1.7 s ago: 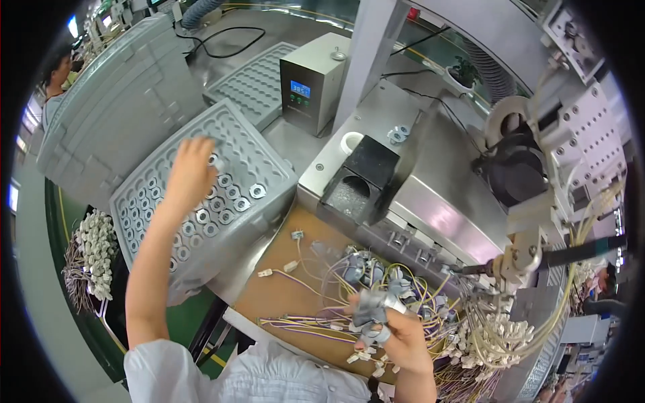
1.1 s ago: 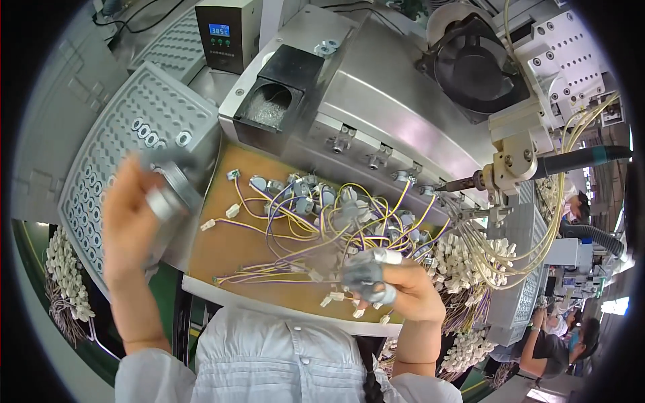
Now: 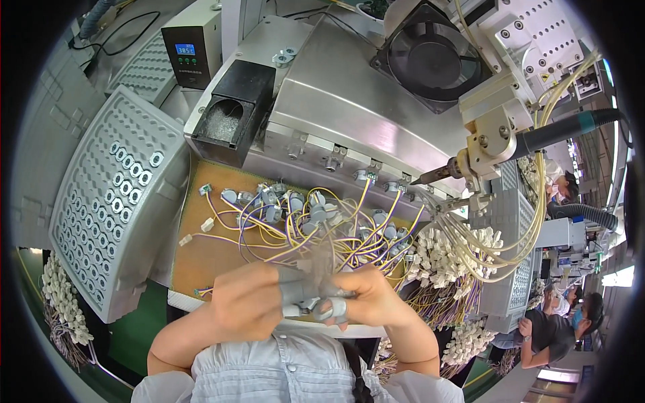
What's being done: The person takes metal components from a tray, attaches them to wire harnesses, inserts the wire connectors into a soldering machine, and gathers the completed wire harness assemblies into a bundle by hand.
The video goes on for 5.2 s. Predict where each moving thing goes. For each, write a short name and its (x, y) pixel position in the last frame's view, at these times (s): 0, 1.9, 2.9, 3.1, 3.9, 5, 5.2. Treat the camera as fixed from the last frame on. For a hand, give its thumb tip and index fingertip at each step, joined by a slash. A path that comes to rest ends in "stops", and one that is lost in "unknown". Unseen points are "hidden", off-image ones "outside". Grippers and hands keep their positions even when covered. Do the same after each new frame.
yellow and purple wire harness: (322, 287) hidden hidden hidden hidden (415, 223) (415, 223)
yellow and purple wire harness: hidden (264, 280) (304, 234) (301, 238) (284, 253) (286, 184) (286, 184)
round metal component: (307, 304) hidden hidden hidden hidden (415, 195) (415, 195)
round metal component: hidden hidden (112, 202) (234, 244) (272, 263) (291, 152) (291, 152)
left hand: (281, 297)/(303, 286) (150, 264)/(131, 237) (109, 210)/(103, 179) (230, 254)/(231, 226) (246, 257)/(260, 242) (241, 290)/(254, 278) (227, 275)/(236, 263)
right hand: (320, 308)/(321, 305) (335, 307)/(323, 292) (287, 259)/(280, 254) (285, 249)/(287, 248) (285, 260)/(283, 257) (306, 196)/(292, 184) (281, 284)/(276, 259)

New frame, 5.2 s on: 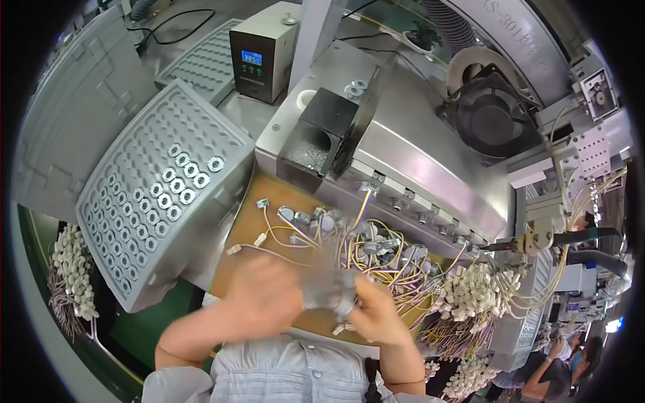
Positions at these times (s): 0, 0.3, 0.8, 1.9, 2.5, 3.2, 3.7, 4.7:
yellow and purple wire harness: (331, 294) (379, 277) (351, 278) (392, 277) (387, 250) (382, 223) stops
round metal component: (215, 164) (212, 165) (323, 272) (398, 275) hidden hidden (395, 201) (395, 201)
round metal component: hidden hidden hidden hidden hidden hidden (160, 151) (337, 301)
left hand: (282, 289)/(294, 280) (191, 170)/(192, 150) (297, 280)/(305, 262) (319, 297)/(326, 281) (245, 294)/(253, 286) (279, 289)/(290, 280) (152, 157)/(151, 138) (310, 299)/(328, 287)
right hand: (332, 302)/(331, 279) (384, 273)/(379, 271) (343, 293)/(339, 287) (341, 302)/(342, 292) (396, 248)/(380, 242) (360, 287)/(364, 258) (357, 290)/(348, 288) (342, 313)/(347, 305)

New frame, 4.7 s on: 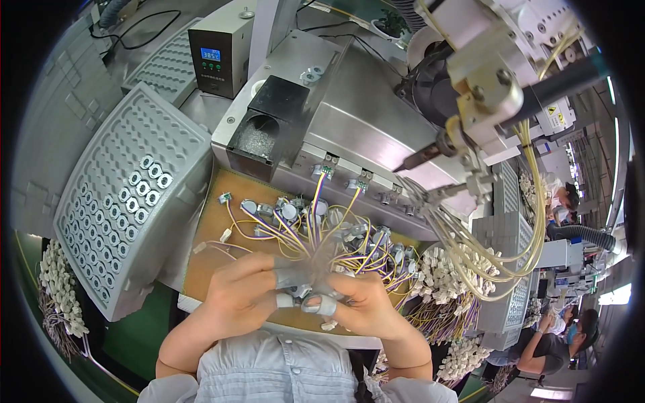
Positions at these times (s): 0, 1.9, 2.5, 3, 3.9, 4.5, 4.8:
yellow and purple wire harness: (317, 277) (377, 224) stops
yellow and purple wire harness: hidden (264, 284) (309, 278) (316, 279) (328, 280) (388, 269) (374, 246)
yellow and purple wire harness: hidden hidden hidden hidden hidden (263, 290) (303, 313)
round metal component: (300, 294) (385, 199) stops
round metal component: hidden hidden (134, 161) (289, 299) (321, 292) (413, 258) (397, 223)
left hand: (277, 294)/(292, 280) (164, 246)/(155, 231) (127, 173)/(129, 152) (273, 299)/(288, 288) (297, 287)/(317, 273) (215, 297)/(216, 292) (266, 316)/(266, 309)
right hand: (309, 306)/(315, 298) (279, 295)/(278, 278) (311, 293)/(300, 280) (306, 305)/(307, 298) (327, 288)/(317, 285) (421, 256)/(403, 244) (412, 217)/(390, 216)

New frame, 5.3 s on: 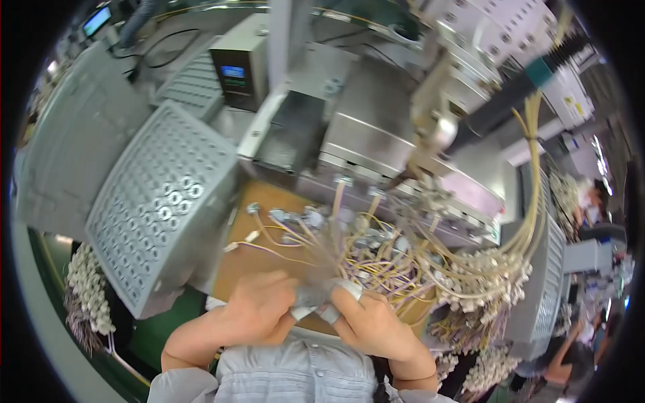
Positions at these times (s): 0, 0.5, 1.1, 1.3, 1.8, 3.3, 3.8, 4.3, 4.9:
yellow and purple wire harness: (322, 297) (344, 292) (347, 280) (347, 281) (355, 290) hidden (443, 249) stops
yellow and purple wire harness: hidden (275, 288) hidden hidden hidden (307, 278) (329, 302) (351, 286) (355, 292)
round metal component: hidden (189, 182) (326, 292) (331, 296) (345, 309) hidden hidden hidden hidden
round metal component: hidden hidden hidden hidden hidden hidden (185, 185) (323, 299) (336, 313)
left hand: (293, 305)/(296, 291) (185, 196)/(181, 174) (314, 308)/(324, 277) (310, 303)/(323, 285) (310, 303)/(330, 296) (291, 287)/(286, 272) (181, 196)/(179, 183) (306, 307)/(319, 286) (308, 307)/(328, 300)
right hand: (334, 305)/(332, 290) (371, 299)/(363, 296) (337, 312)/(343, 305) (337, 313)/(346, 307) (345, 308)/(338, 306) (317, 300)/(321, 273) (354, 301)/(340, 298) (342, 310)/(342, 303) (344, 321)/(344, 320)

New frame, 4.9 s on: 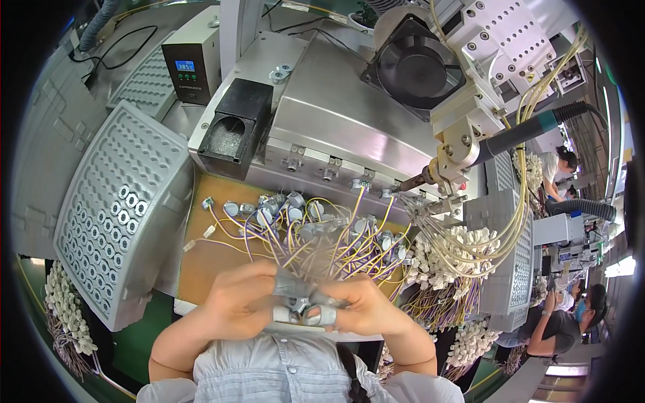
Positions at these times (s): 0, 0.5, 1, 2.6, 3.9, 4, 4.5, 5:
yellow and purple wire harness: (317, 280) (336, 280) (400, 246) hidden hidden hidden (414, 243) (414, 243)
yellow and purple wire harness: hidden hidden hidden (283, 251) (272, 249) (291, 241) (289, 203) (273, 198)
round metal component: (300, 304) (337, 293) (412, 229) hidden hidden hidden hidden hidden
round metal component: hidden hidden hidden (205, 260) (272, 237) (300, 214) (295, 168) (288, 160)
left hand: (271, 300)/(290, 291) (280, 300)/(286, 281) (227, 296)/(228, 288) (193, 260)/(187, 233) (243, 271)/(238, 244) (235, 281)/(232, 262) (207, 284)/(212, 266) (284, 249)/(297, 214)
right hand: (310, 312)/(310, 311) (344, 298)/(335, 287) (434, 225)/(417, 229) (276, 261)/(276, 261) (280, 231)/(269, 235) (308, 201)/(290, 209) (309, 183)/(288, 182) (397, 279)/(390, 256)

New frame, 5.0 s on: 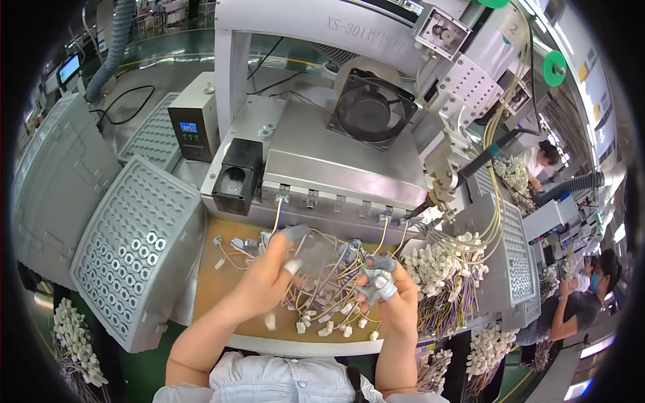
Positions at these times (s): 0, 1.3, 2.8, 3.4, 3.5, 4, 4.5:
yellow and purple wire harness: (381, 242) (381, 242) (381, 242) (378, 257) (383, 259) (390, 261) (325, 325)
yellow and purple wire harness: (400, 244) (400, 244) (400, 244) (400, 244) (400, 244) (401, 269) (347, 321)
round metal component: (385, 218) (385, 218) (385, 218) (389, 224) (392, 225) (394, 229) (324, 296)
round metal component: hidden (408, 222) hidden hidden hidden (411, 234) (355, 297)
left hand: (287, 265)/(295, 237) (258, 270)/(254, 260) (242, 263)/(241, 258) (243, 265)/(243, 256) (243, 266)/(243, 257) (245, 267)/(244, 257) (249, 268)/(246, 262)
right hand: (381, 278)/(373, 263) (439, 256)/(435, 251) (415, 244)/(398, 235) (411, 229)/(392, 220) (411, 230)/(393, 221) (421, 239)/(401, 231) (350, 321)/(329, 315)

